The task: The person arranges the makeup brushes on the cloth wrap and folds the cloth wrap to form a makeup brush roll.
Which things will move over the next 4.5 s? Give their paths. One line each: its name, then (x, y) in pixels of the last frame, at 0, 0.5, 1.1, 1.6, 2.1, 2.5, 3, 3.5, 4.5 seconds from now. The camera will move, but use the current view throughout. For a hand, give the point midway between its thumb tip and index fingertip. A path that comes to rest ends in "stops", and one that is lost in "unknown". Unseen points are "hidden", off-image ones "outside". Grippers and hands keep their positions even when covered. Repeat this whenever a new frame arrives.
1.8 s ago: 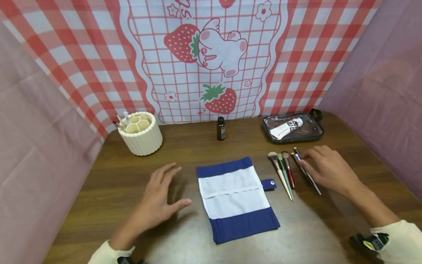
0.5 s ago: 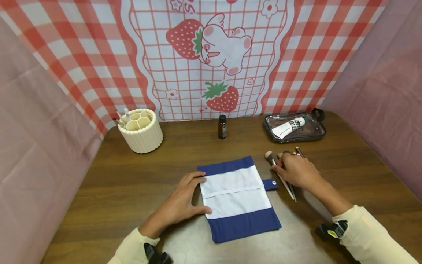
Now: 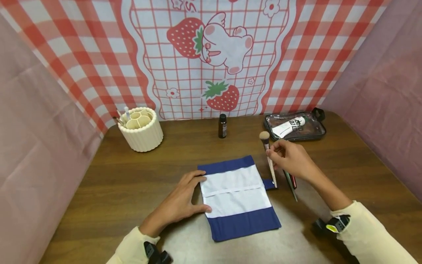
cream-handled makeup brush: (270, 158) (248, 150) (217, 156) (211, 173) (213, 192) (213, 195) stops
green makeup brush: (290, 184) (290, 184) (290, 184) (290, 184) (290, 184) (290, 184) (290, 184) (282, 173) (250, 153)
right hand: (267, 153) (248, 139) (219, 141) (209, 156) (209, 177) (213, 180) (267, 151) (278, 158) (248, 136)

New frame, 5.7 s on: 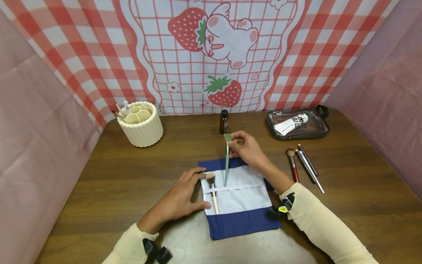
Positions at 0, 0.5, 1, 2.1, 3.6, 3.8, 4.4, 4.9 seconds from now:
green makeup brush: (227, 160) (226, 164) (224, 174) (228, 191) stops
red-handled makeup brush: (293, 166) (293, 166) (293, 166) (293, 166) (251, 151) (242, 154) (234, 170) (237, 185)
right hand: (229, 140) (227, 143) (222, 155) (272, 151) (249, 137) (240, 141) (230, 157) (233, 169)

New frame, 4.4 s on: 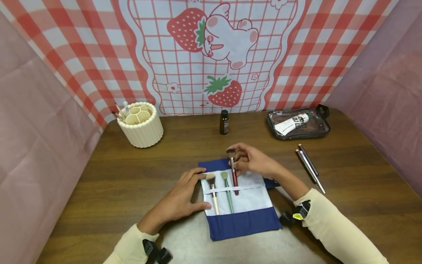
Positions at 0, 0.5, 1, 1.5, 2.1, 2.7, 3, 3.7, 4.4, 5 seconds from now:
red-handled makeup brush: (234, 172) (237, 186) (238, 195) stops
slim dark brown makeup brush: (305, 166) (305, 166) (305, 166) (305, 166) (306, 169) (291, 158) (269, 150) (242, 168) (244, 184) (248, 194)
right hand: (230, 158) (233, 170) (236, 177) (288, 150) (300, 157) (285, 145) (265, 138) (239, 153) (239, 168) (243, 178)

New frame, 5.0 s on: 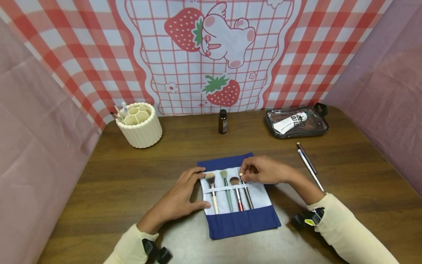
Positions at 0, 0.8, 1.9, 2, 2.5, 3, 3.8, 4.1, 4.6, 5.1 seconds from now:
slim white makeup brush: (311, 170) (311, 170) (308, 172) (308, 172) (298, 164) (294, 154) (265, 148) (253, 155) (247, 164) (250, 184)
right hand: (242, 177) (289, 155) (307, 171) (306, 171) (305, 169) (291, 154) (262, 134) (250, 141) (244, 151) (243, 167)

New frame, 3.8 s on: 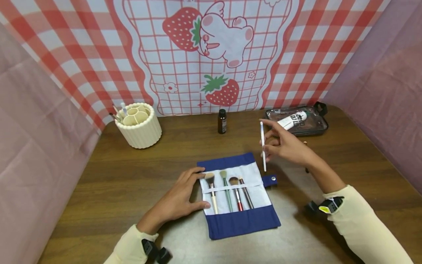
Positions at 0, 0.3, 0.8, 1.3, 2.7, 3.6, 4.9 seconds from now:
slim white makeup brush: (263, 147) (252, 154) (246, 163) (249, 184) (236, 160) stops
slim dark brown makeup brush: (306, 167) (306, 167) (306, 167) (306, 167) (302, 150) (269, 146) (257, 193)
right hand: (261, 134) (249, 140) (243, 151) (242, 166) (300, 148) (269, 132) (252, 178)

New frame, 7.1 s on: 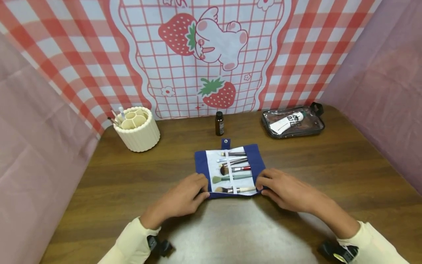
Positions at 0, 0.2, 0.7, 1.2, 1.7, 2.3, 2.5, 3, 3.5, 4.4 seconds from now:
left hand: (207, 195) (206, 189) (207, 186) (212, 189) (210, 186) (208, 177) (208, 180) (209, 182) (208, 178) (207, 168)
right hand: (260, 190) (259, 185) (256, 181) (255, 187) (253, 179) (254, 174) (252, 173) (254, 179) (253, 174) (251, 163)

